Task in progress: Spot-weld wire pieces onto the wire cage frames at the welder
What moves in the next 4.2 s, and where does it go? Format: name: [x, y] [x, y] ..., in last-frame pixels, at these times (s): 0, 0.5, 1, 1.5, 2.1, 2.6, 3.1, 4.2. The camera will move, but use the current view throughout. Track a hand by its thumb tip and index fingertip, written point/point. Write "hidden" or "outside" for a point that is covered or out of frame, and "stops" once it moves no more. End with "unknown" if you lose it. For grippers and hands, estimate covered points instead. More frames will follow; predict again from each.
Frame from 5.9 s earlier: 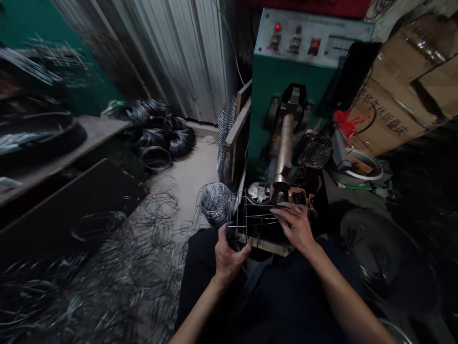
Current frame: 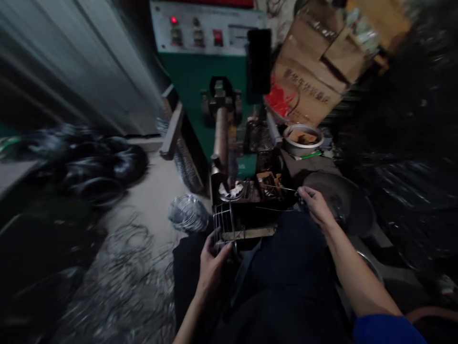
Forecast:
wire cage frame: [224, 227] [215, 220] [221, 213] [218, 205] [217, 200] [218, 198] [218, 195] [224, 202]
bent wire piece: [285, 189] [250, 210] [244, 209] [239, 201] [239, 195] [241, 192] [241, 191] hidden
left hand: [232, 242]/[222, 228] [222, 236]/[212, 223] [229, 225]/[217, 215] [224, 214]/[213, 207] [223, 205]/[214, 199] [224, 202]/[214, 196] [224, 200]/[216, 194] [230, 199]/[220, 195]
right hand: [298, 189]/[297, 197] [259, 204]/[272, 210] [252, 202]/[266, 208] [246, 195]/[261, 198] [245, 188]/[260, 191] [246, 185]/[260, 189] [247, 183]/[261, 187] [315, 215]/[320, 213]

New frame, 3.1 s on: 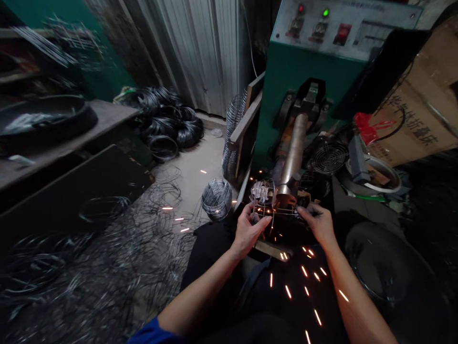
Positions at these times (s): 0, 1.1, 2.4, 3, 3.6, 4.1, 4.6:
wire cage frame: [263, 205] [267, 217] [259, 230] [264, 223] [267, 219] [269, 215] [270, 264]
bent wire piece: hidden [359, 266] [285, 227] [289, 221] [290, 215] [291, 212] hidden
left hand: [270, 217]/[259, 203] [277, 219]/[264, 206] [257, 247]/[246, 226] [264, 240]/[253, 222] [267, 232]/[255, 215] [268, 229]/[257, 212] [240, 275]/[253, 240]
right hand: [299, 208]/[312, 219] [352, 276]/[358, 277] [303, 229]/[313, 241] [305, 222]/[316, 234] [306, 214]/[317, 226] [306, 212]/[316, 224] [304, 260]/[300, 258]

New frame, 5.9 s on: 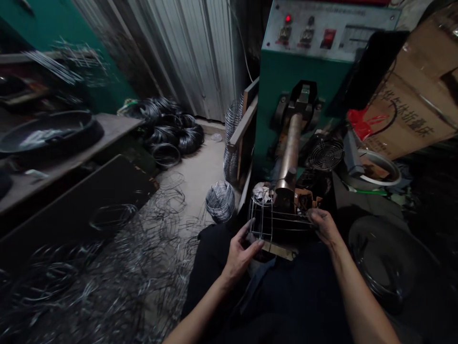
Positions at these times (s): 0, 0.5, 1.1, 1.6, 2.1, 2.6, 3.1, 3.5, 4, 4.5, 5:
wire cage frame: [276, 220] [277, 216] [279, 218] [274, 213] [275, 207] [276, 215] [269, 235] [274, 244] [282, 253] [276, 250] [274, 247]
left hand: [262, 240]/[254, 219] [265, 234]/[257, 214] [267, 233]/[258, 214] [264, 228]/[255, 211] [267, 218]/[259, 204] [266, 226]/[259, 211] [247, 250]/[249, 234] [241, 234]/[255, 240] [253, 230]/[270, 236] [254, 227]/[270, 235] [254, 227]/[270, 232]
right hand: [310, 214]/[317, 222] [309, 208]/[313, 215] [311, 214]/[315, 219] [297, 213]/[302, 221] [298, 205]/[303, 212] [301, 211]/[304, 218] [301, 241]/[303, 246] [326, 255]/[323, 247] [325, 262]/[319, 249] [303, 257]/[303, 243] [286, 228]/[291, 221]

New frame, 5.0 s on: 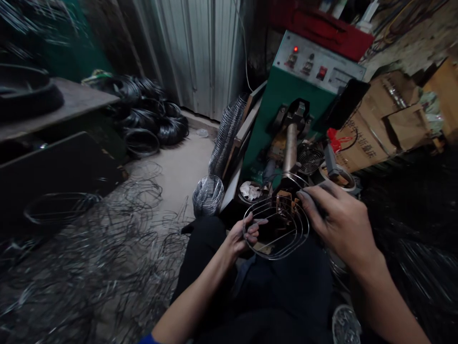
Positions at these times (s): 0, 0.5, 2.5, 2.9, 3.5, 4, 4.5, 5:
wire cage frame: [277, 225] [281, 225] [269, 282] [272, 284] [272, 272] [270, 263] [275, 253] [275, 249]
left hand: [252, 215]/[266, 219] [249, 216]/[264, 221] [260, 233]/[266, 233] [261, 233]/[260, 236] [263, 225]/[261, 228] [259, 216]/[256, 221] [261, 201]/[259, 204] [260, 199]/[258, 202]
right hand: [303, 196]/[301, 196] [321, 216]/[313, 214] [288, 237]/[283, 236] [285, 238]/[278, 235] [285, 230]/[279, 226] [280, 221]/[274, 219] [283, 205]/[277, 205] [283, 202]/[277, 202]

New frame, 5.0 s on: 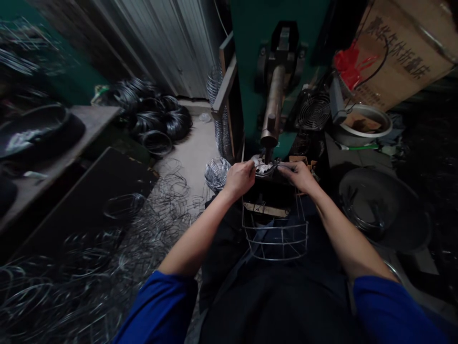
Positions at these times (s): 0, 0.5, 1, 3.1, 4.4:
wire cage frame: [276, 215] [276, 216] [277, 215] [269, 206] [250, 183]
left hand: [253, 169]/[252, 173] [253, 170]/[252, 174] [254, 170]/[253, 174] [268, 225]/[254, 214] [250, 201]/[237, 200]
right hand: [278, 168]/[273, 169] [278, 167]/[274, 169] [278, 167]/[276, 172] [377, 272]/[378, 281] [272, 175]/[264, 172]

